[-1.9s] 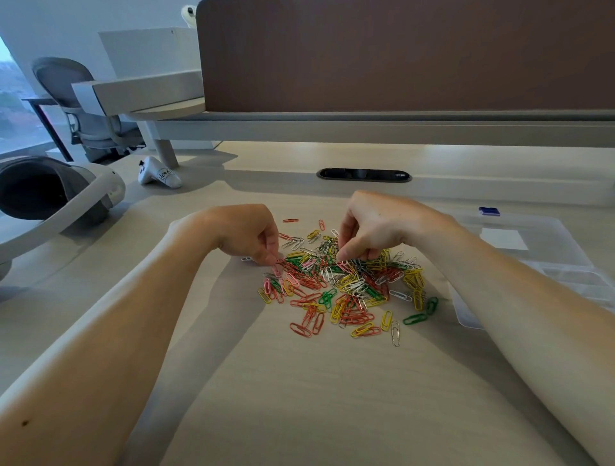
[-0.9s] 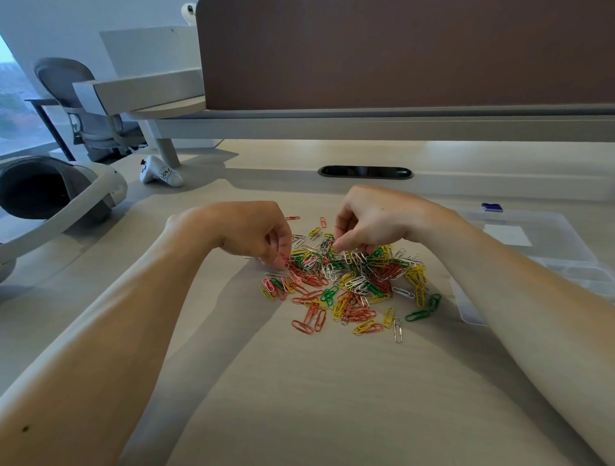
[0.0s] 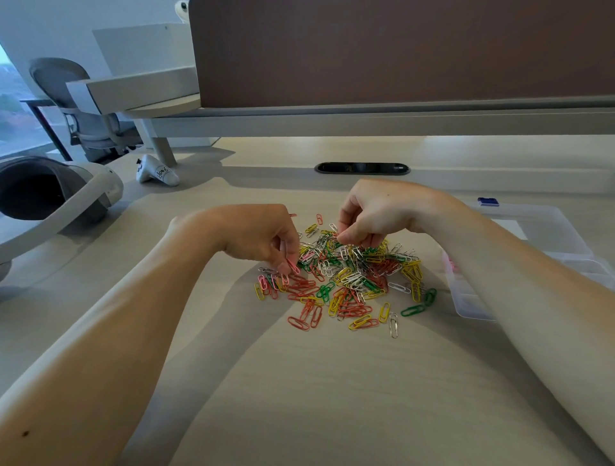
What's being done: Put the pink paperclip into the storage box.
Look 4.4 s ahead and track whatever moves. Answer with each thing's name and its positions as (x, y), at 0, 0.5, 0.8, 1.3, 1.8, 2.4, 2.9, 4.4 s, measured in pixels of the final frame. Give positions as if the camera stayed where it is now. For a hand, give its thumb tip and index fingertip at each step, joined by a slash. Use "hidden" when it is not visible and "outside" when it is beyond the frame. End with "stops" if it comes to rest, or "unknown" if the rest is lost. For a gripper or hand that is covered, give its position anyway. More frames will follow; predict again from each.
pink paperclip: (335, 239) (334, 240) (332, 239) (400, 224) (480, 235) hidden hidden hidden
pink paperclip: (292, 268) (292, 278) (290, 279) (358, 237) (446, 225) hidden hidden hidden
left hand: (292, 271)/(298, 269) (287, 281)/(294, 281) (284, 278)/(290, 278) (354, 238)/(359, 240) (438, 231)/(440, 227) (458, 241)/(471, 235) (299, 261)/(305, 256) (258, 278)/(255, 275)
right hand: (337, 239)/(342, 241) (335, 241)/(340, 243) (334, 240)/(341, 243) (398, 228)/(407, 233) (476, 238)/(488, 241) (495, 251)/(483, 238) (361, 250)/(359, 245) (276, 266)/(279, 272)

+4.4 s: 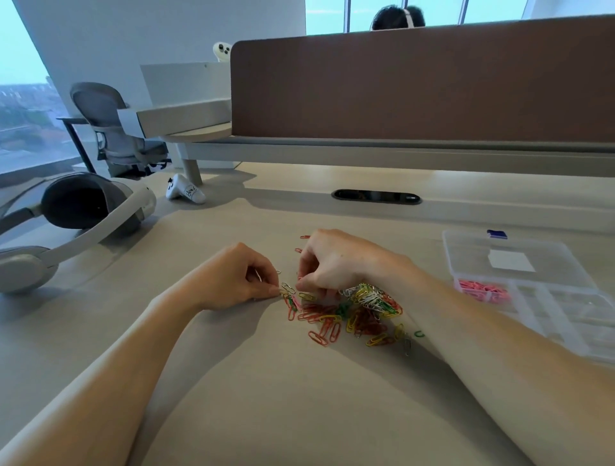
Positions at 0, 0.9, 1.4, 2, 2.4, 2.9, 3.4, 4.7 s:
pink paperclip: hidden (297, 306) (292, 279) (329, 225) (330, 250) (358, 247) (484, 271) hidden
pink paperclip: hidden hidden hidden hidden (338, 260) (378, 255) (492, 275) hidden
left hand: (281, 293)/(278, 290) (302, 302)/(307, 301) (293, 280)/(291, 283) (327, 224)/(326, 224) (324, 252)/(326, 250) (351, 247)/(352, 249) (484, 267)/(484, 267) (362, 263)/(357, 258)
right hand: (298, 283)/(301, 288) (314, 275)/(312, 275) (333, 254)/(333, 253) (324, 269)/(328, 273) (340, 255)/(342, 260) (380, 257)/(382, 252) (500, 282)/(492, 270) (402, 257)/(398, 256)

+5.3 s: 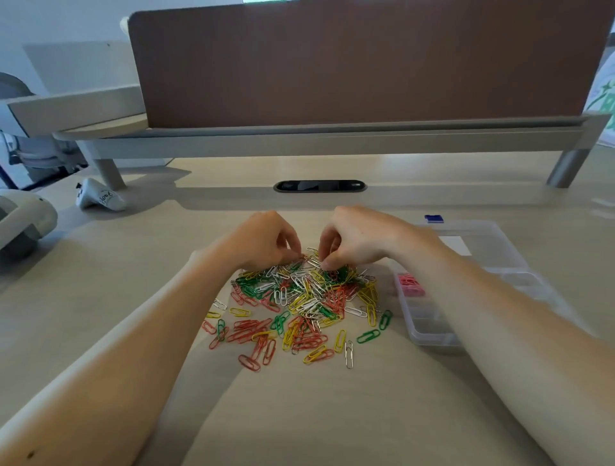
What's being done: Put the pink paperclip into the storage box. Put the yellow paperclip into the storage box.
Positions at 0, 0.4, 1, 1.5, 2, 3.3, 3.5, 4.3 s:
pink paperclip: hidden (305, 250) (311, 243) (323, 235) (420, 263) hidden hidden hidden
yellow paperclip: hidden hidden hidden hidden hidden (364, 284) (369, 273) (430, 283)
yellow paperclip: hidden hidden hidden hidden hidden (343, 278) (344, 264) (408, 279)
left hand: (300, 254)/(301, 252) (295, 250)/(294, 251) (302, 246)/(307, 239) (306, 243)/(310, 234) (333, 264)/(334, 262) (349, 279)/(353, 277) (347, 266)/(349, 265) (406, 254)/(410, 250)
right hand: (317, 265)/(317, 262) (314, 250)/(313, 249) (319, 235)/(323, 246) (323, 234)/(325, 241) (420, 264)/(417, 267) (371, 281)/(372, 283) (375, 271)/(379, 273) (432, 261)/(425, 257)

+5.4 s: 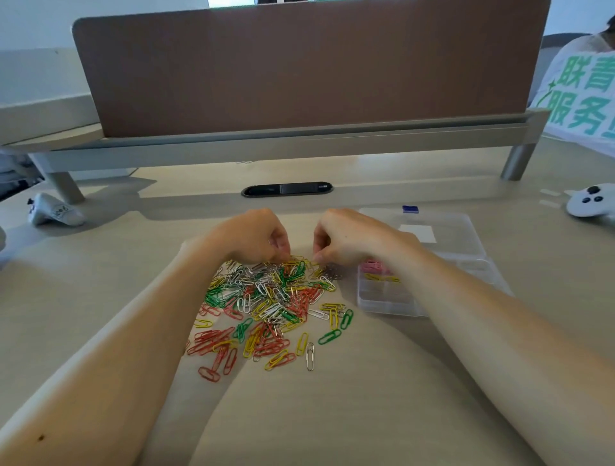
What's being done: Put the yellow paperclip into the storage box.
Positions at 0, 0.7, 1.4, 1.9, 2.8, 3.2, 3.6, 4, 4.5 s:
yellow paperclip: hidden (299, 259) (317, 259) (315, 249) (317, 241) (319, 241) (319, 239) (320, 236) (323, 234)
left hand: (288, 256)/(289, 257) (291, 259)/(297, 254) (287, 257)/(287, 256) (278, 250)/(286, 248) (272, 246)/(272, 248) (300, 256)/(295, 250) (305, 255)/(297, 252) (302, 255)/(298, 254) (299, 262)/(298, 256)
right hand: (315, 256)/(315, 258) (299, 259)/(309, 255) (327, 253)/(325, 260) (322, 244)/(321, 250) (320, 240)/(321, 245) (320, 240)/(323, 247) (321, 239)/(324, 244) (324, 235)/(325, 242) (325, 233)/(326, 240)

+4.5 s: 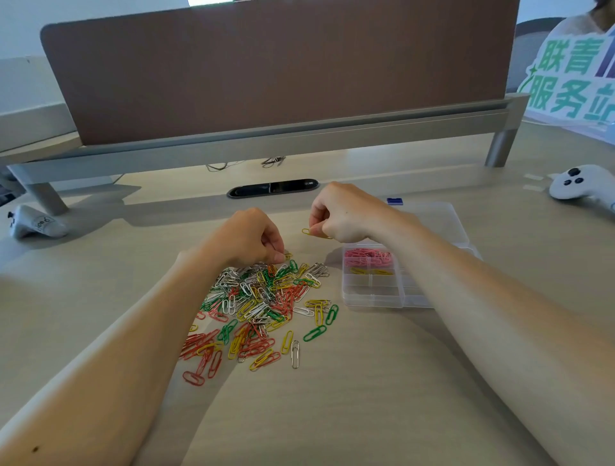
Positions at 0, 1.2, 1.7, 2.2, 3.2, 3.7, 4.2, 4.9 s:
yellow paperclip: (307, 231) (380, 271) hidden hidden hidden hidden hidden hidden
yellow paperclip: (287, 256) (364, 270) hidden hidden hidden hidden hidden hidden
yellow paperclip: hidden hidden hidden (305, 269) (299, 252) (300, 246) (306, 241) (377, 260)
yellow paperclip: hidden hidden hidden hidden (285, 281) (285, 286) (284, 267) (361, 263)
left hand: (284, 260)/(283, 255) (368, 255)/(377, 248) (310, 257)/(312, 250) (287, 290)/(284, 276) (279, 281)/(284, 274) (283, 286)/(283, 281) (276, 266)/(280, 267) (356, 264)/(362, 257)
right hand: (308, 230)/(310, 237) (388, 230)/(382, 232) (358, 249)/(351, 246) (305, 272)/(299, 264) (301, 251)/(299, 254) (302, 246)/(301, 249) (308, 240)/(307, 244) (384, 261)/(377, 258)

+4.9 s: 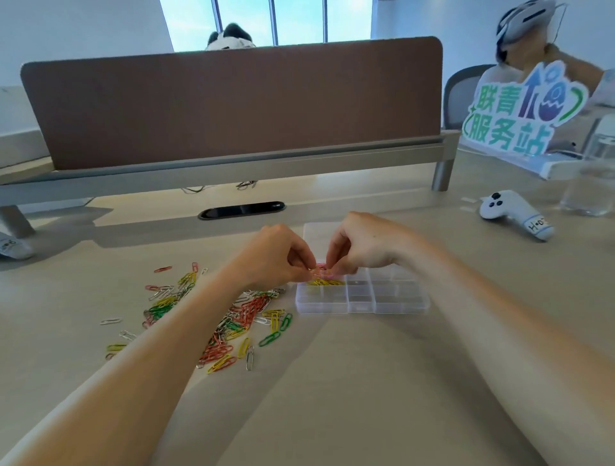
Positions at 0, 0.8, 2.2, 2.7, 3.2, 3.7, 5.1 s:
yellow paperclip: (244, 348) (244, 348) (244, 348) (244, 346) (251, 343) (251, 313) hidden
yellow paperclip: hidden hidden (272, 323) (277, 324) (275, 328) (276, 295) hidden
left hand: (310, 276)/(314, 270) (243, 295)/(243, 294) (245, 332)/(240, 332) (244, 336)/(244, 334) (251, 340)/(250, 345) (244, 312)/(244, 315) (215, 317)/(212, 318)
right hand: (333, 273)/(327, 271) (266, 322)/(266, 308) (272, 323)/(277, 321) (272, 314)/(270, 313) (273, 324)/(269, 322) (279, 293)/(281, 298) (259, 314)/(259, 313)

